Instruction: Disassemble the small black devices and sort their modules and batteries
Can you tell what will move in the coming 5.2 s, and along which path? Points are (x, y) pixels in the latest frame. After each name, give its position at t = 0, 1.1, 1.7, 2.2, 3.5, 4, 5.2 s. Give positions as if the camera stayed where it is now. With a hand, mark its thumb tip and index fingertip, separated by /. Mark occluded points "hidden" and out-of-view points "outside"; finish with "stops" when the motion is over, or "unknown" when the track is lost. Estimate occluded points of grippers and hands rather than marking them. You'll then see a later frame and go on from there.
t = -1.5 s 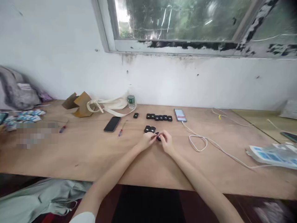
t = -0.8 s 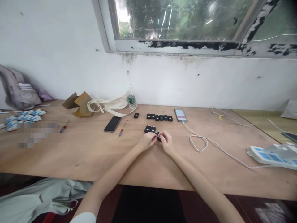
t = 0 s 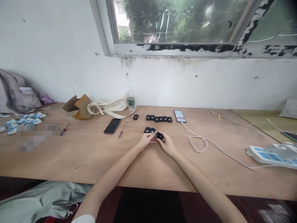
small black device with green module: (159, 136) (157, 137) (156, 135) (157, 135) (157, 142) (160, 138) (157, 139)
left hand: (156, 133)/(158, 136) (158, 134)/(158, 132) (155, 132)/(155, 132) (157, 134)/(158, 132) (161, 139)/(161, 143) (158, 133)/(159, 135) (158, 139)/(159, 134)

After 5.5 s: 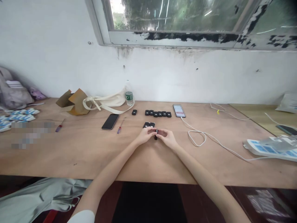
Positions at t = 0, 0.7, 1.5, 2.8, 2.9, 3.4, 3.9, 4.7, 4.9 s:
small black device with green module: (156, 134) (156, 134) (148, 129) (141, 126) (143, 127) (147, 125) (151, 125) stops
black device cover: hidden hidden (166, 129) (166, 125) (167, 124) (168, 126) (158, 133) (140, 116) (140, 111)
left hand: (157, 133)/(158, 130) (157, 131)/(156, 129) (151, 125)/(152, 125) (143, 126)/(141, 122) (145, 126)/(142, 122) (149, 127)/(149, 122) (149, 129)/(150, 125) (141, 123)/(144, 117) (142, 118)/(144, 113)
right hand: (156, 135)/(156, 131) (157, 133)/(157, 130) (162, 130)/(165, 124) (164, 125)/(164, 125) (167, 124)/(165, 125) (167, 128)/(167, 125) (158, 136)/(157, 134) (161, 135)/(157, 135) (161, 135)/(156, 135)

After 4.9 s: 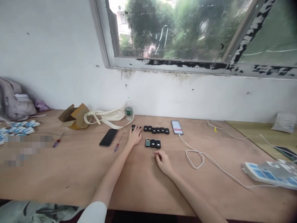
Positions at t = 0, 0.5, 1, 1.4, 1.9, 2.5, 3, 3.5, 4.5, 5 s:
small black device with green module: (133, 127) (131, 134) (142, 149) (151, 153) (152, 153) (152, 155) (151, 153) (152, 157) stops
left hand: (140, 134)/(143, 128) (134, 137)/(134, 135) (145, 148)/(147, 145) (153, 154)/(152, 147) (153, 155)/(154, 147) (153, 156)/(153, 148) (152, 153)/(152, 148) (154, 157)/(154, 150) (157, 163)/(155, 150) (157, 163)/(156, 149)
right hand: (158, 155)/(153, 154) (158, 155)/(153, 154) (158, 154)/(154, 154) (151, 158)/(151, 152) (154, 155)/(151, 153) (151, 158)/(151, 153) (154, 155)/(154, 156) (153, 158)/(153, 152) (155, 155)/(154, 152) (155, 155)/(154, 153)

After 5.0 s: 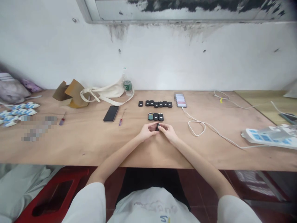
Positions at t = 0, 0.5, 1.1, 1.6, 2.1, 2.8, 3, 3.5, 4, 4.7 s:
small black device with green module: (158, 127) (158, 127) (158, 127) (158, 127) (150, 119) (142, 116) (143, 116) stops
black device cover: hidden hidden hidden hidden hidden (171, 118) (171, 117) (171, 118) (167, 121) (142, 128)
left hand: (161, 133)/(159, 122) (160, 133)/(159, 122) (159, 133)/(158, 122) (159, 133)/(159, 122) (150, 122)/(148, 113) (147, 119)/(143, 113) (149, 119)/(145, 115) (149, 120)/(145, 114) (151, 121)/(149, 115) (144, 130)/(146, 128)

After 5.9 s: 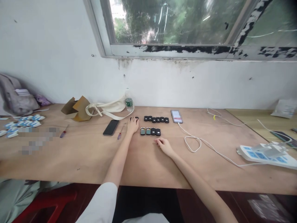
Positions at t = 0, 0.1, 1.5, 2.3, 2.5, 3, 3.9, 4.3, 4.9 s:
small black device: (153, 131) (153, 131) (153, 132) (156, 136) (153, 139) (151, 138) (154, 140) stops
small black device: (158, 132) (158, 132) (158, 132) (160, 138) (157, 140) (159, 136) stops
left hand: (138, 121)/(139, 119) (138, 121)/(139, 118) (148, 136)/(146, 123) (151, 137)/(153, 134) (152, 138)/(156, 140) (153, 141)/(152, 137) (156, 148)/(156, 136) (155, 149)/(156, 138) (156, 147)/(156, 140)
right hand: (157, 139)/(154, 142) (157, 139)/(154, 142) (156, 135)/(159, 128) (153, 142)/(155, 132) (150, 144)/(152, 133) (150, 144)/(151, 138) (155, 140)/(154, 138) stops

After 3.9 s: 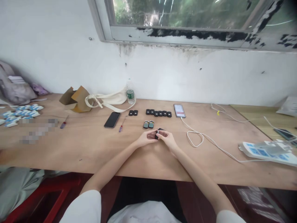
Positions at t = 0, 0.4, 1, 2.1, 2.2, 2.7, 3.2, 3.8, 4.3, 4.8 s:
left hand: (158, 142)/(158, 130) (157, 143)/(158, 132) (158, 141)/(158, 134) stops

